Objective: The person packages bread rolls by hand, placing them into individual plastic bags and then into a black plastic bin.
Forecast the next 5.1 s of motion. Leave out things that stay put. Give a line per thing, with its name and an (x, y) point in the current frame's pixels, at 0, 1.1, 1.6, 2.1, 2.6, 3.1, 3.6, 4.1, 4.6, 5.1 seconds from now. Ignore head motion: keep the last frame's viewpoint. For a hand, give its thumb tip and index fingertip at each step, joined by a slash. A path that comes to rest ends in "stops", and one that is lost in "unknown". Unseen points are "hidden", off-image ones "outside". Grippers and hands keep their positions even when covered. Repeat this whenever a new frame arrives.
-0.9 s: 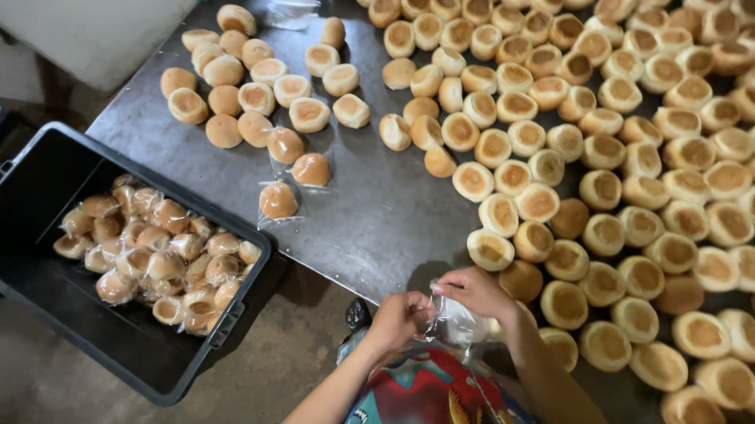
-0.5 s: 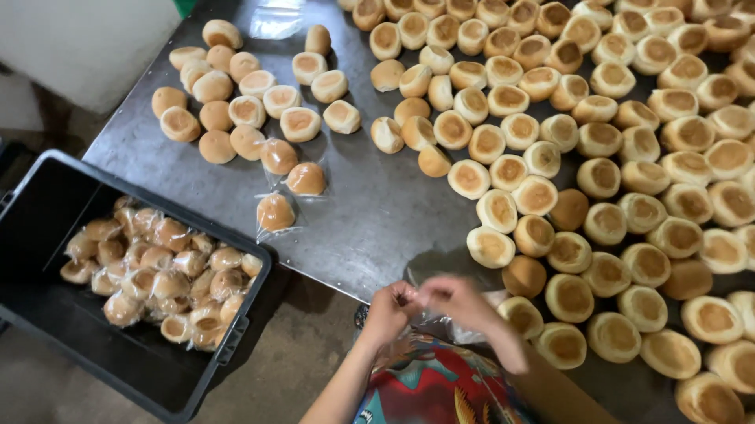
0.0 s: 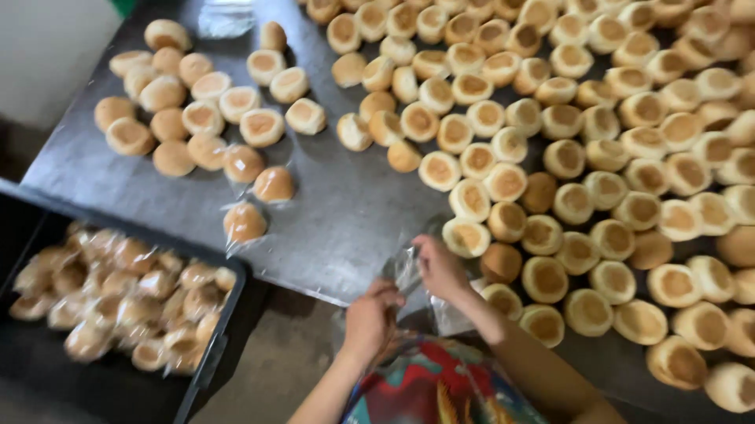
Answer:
bread roll: (439, 171) (398, 193) (423, 262) (414, 276) (416, 288) (402, 262) (424, 301) (400, 319) (361, 279) (327, 243)
clear plastic bag: (403, 273) (359, 291) (395, 284) (404, 279) (408, 287) (400, 262) (420, 303) (400, 314) (401, 287) (329, 243)
left hand: (390, 308)/(400, 301) (348, 298)/(350, 269) (388, 283)/(390, 250) (410, 284)/(410, 245) (397, 285)/(382, 275) (393, 276)/(402, 272) (390, 277)/(395, 281) (393, 287)/(394, 265) (392, 292)/(383, 284) (322, 292)/(322, 290)
right hand: (421, 261)/(421, 246) (392, 211)/(393, 175) (439, 242)/(418, 231) (420, 245)/(418, 250) (417, 273)/(428, 269) (418, 270)/(413, 272) (426, 275)/(418, 278) (382, 279)/(382, 277) (387, 276)/(390, 273) (337, 259)/(328, 252)

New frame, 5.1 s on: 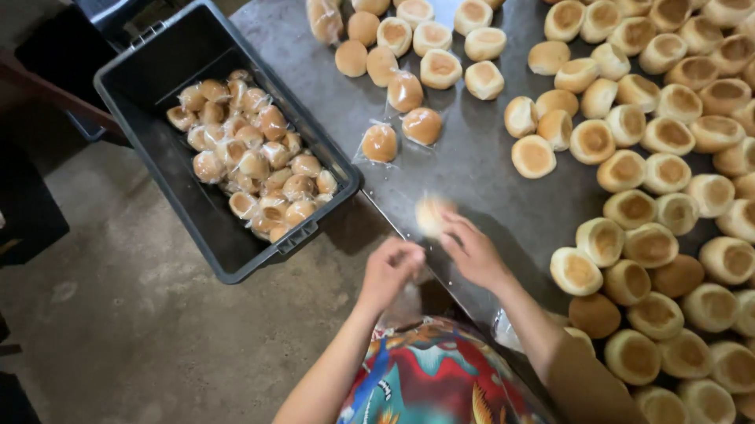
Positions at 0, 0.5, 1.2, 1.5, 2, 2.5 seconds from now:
bread roll: (433, 216) (430, 154) stops
clear plastic bag: (433, 217) (430, 154) stops
clear plastic bag: (405, 294) (461, 296) (510, 316) (504, 318) (503, 305) (491, 271)
left hand: (420, 257)/(420, 255) (480, 254)/(473, 250) (503, 300)/(496, 304) (494, 305)/(488, 308) (482, 298)/(486, 305) (473, 263)/(464, 266)
right hand: (447, 237)/(442, 226) (486, 274)/(485, 277) (527, 294)/(528, 291) (516, 294)/(514, 291) (527, 277)/(529, 273) (517, 286)/(517, 284)

